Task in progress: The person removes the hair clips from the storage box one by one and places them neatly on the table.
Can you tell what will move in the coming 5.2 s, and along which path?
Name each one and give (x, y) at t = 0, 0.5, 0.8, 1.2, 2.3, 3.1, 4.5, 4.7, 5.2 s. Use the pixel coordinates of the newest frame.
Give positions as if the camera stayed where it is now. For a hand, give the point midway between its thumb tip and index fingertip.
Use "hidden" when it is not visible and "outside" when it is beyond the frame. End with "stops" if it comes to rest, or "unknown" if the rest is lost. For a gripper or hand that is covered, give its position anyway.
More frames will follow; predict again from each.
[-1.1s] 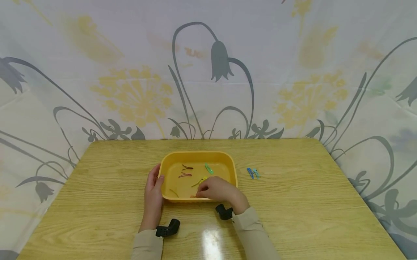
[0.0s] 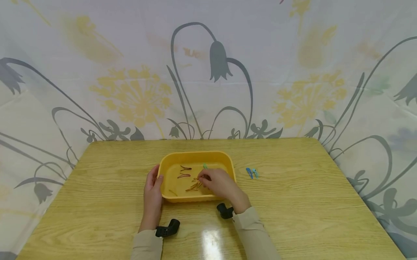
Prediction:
orange hair clip: (197, 179) (199, 177) (202, 175) (207, 172) (221, 165) (233, 160) (250, 162) (251, 163) (253, 165)
right hand: (200, 179) (203, 176) (206, 174) (211, 171) (225, 164) (236, 161) (253, 162) (255, 162) (258, 164)

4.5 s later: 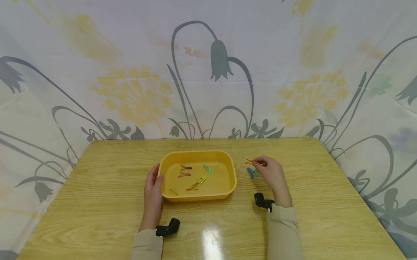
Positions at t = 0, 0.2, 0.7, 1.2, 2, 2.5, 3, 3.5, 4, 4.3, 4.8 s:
right hand: (254, 161) (255, 162) (259, 164) (259, 164) (262, 165) (262, 165) (261, 165) (262, 161) (255, 157) (253, 156) (241, 158)

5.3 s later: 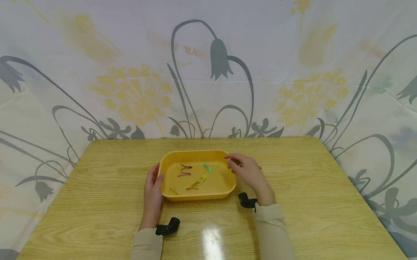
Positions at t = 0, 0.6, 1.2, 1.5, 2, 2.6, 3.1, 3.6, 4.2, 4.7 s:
right hand: (228, 160) (216, 165) (209, 165) (206, 167) (204, 173) (203, 180) (205, 178) (210, 181) (210, 185) (207, 180)

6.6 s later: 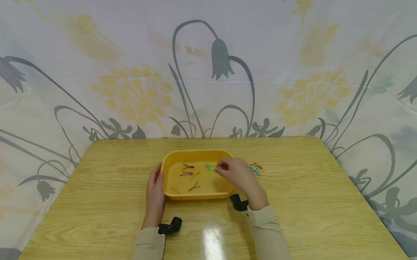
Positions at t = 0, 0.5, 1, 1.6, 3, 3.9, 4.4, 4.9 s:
yellow hair clip: (212, 170) (220, 165) (225, 163) (232, 162) (249, 160) (256, 161) (258, 162) (261, 163)
right hand: (217, 170) (223, 165) (229, 162) (237, 159) (252, 157) (260, 158) (263, 160) (265, 160)

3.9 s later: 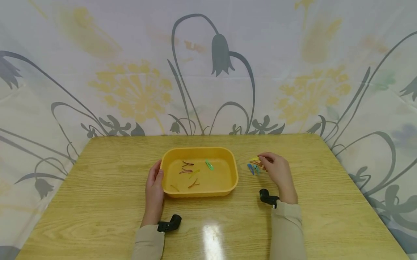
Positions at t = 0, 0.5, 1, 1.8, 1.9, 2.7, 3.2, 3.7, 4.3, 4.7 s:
yellow hair clip: (256, 159) (258, 160) (261, 161) (266, 163) (266, 164) (266, 167) (263, 169) stops
right hand: (260, 156) (263, 158) (265, 158) (272, 162) (272, 163) (270, 167) (266, 168) (265, 169) (265, 167) (265, 161)

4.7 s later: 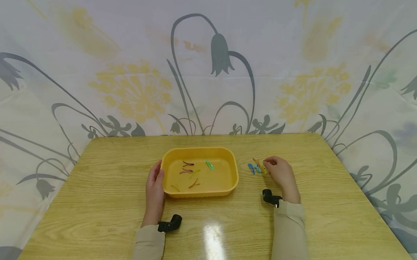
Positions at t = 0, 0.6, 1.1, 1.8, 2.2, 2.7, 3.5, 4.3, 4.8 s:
right hand: (265, 160) (257, 156) (246, 155) (231, 154) (217, 159) (203, 166) (198, 174) (197, 180) (201, 187)

